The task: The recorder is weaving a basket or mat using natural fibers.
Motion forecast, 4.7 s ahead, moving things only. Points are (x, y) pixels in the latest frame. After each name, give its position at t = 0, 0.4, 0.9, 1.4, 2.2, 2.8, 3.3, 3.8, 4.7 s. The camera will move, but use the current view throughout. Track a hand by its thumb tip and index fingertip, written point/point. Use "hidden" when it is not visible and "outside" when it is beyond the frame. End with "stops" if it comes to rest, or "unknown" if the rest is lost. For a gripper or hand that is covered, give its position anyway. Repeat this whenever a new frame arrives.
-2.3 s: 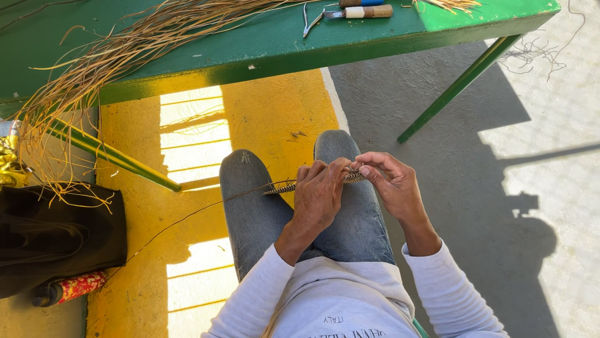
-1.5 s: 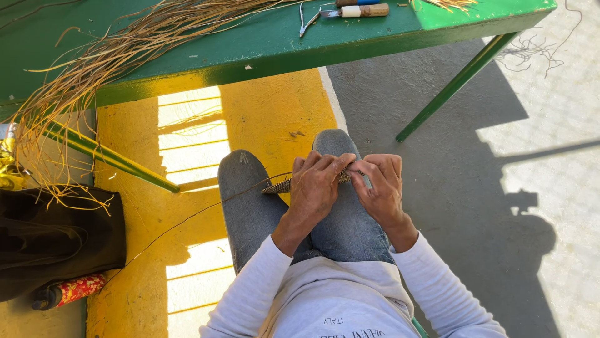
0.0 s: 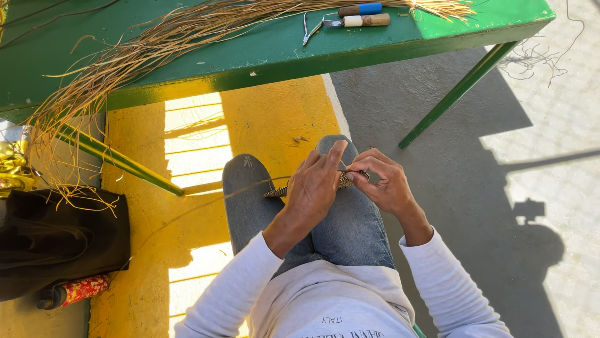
blue-handled awl: (359, 10) (359, 10) (359, 10) (359, 10) (377, 15) (357, 212) (352, 213) (350, 213) (358, 233)
left hand: (341, 173)/(341, 142) (342, 173)/(345, 167) (344, 174)/(343, 169) (350, 173)/(350, 168) (350, 168)/(350, 163) (347, 165)/(349, 163) (350, 167)/(351, 166) (350, 170)/(352, 169) (353, 197)/(356, 187)
right hand: (349, 176)/(351, 169) (353, 173)/(349, 170) (353, 164)/(350, 164) (362, 70)/(361, 71) (378, 11)/outside (360, 186)/(349, 187) (354, 187)/(344, 188) (354, 186)/(344, 188) (363, 202)/(352, 209)

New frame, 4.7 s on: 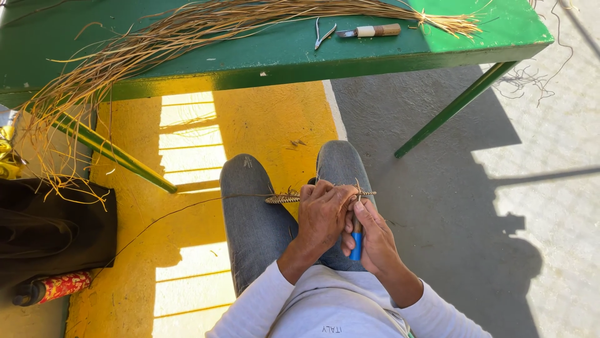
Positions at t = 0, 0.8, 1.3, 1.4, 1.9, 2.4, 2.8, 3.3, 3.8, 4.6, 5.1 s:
oval woven basket base: (319, 197) (318, 206) (323, 210) (326, 212) (327, 213) (326, 213) stops
blue-handled awl: (357, 235) (352, 261) stops
wooden-handled knife with white band: (370, 31) (370, 31) (376, 28) (384, 3) outside outside outside outside outside (408, 15) (403, 12)
single tan fiber strand: hidden hidden hidden hidden hidden outside outside outside outside outside (124, 5)
left hand: (353, 199)/(355, 189) (342, 232)/(350, 215) (354, 244)/(358, 226) (358, 252)/(360, 236) (360, 255)/(360, 239) (361, 255)/(360, 239) (302, 127)/(292, 105) (235, 24)/(218, 6) (238, 27)/outside outside outside
right hand: (361, 204)/(350, 210) (389, 105)/(383, 106) (372, 32)/(376, 22) (378, 13)/(384, 3) outside outside outside outside outside (386, 16)/(388, 11) (382, 17)/(386, 14)

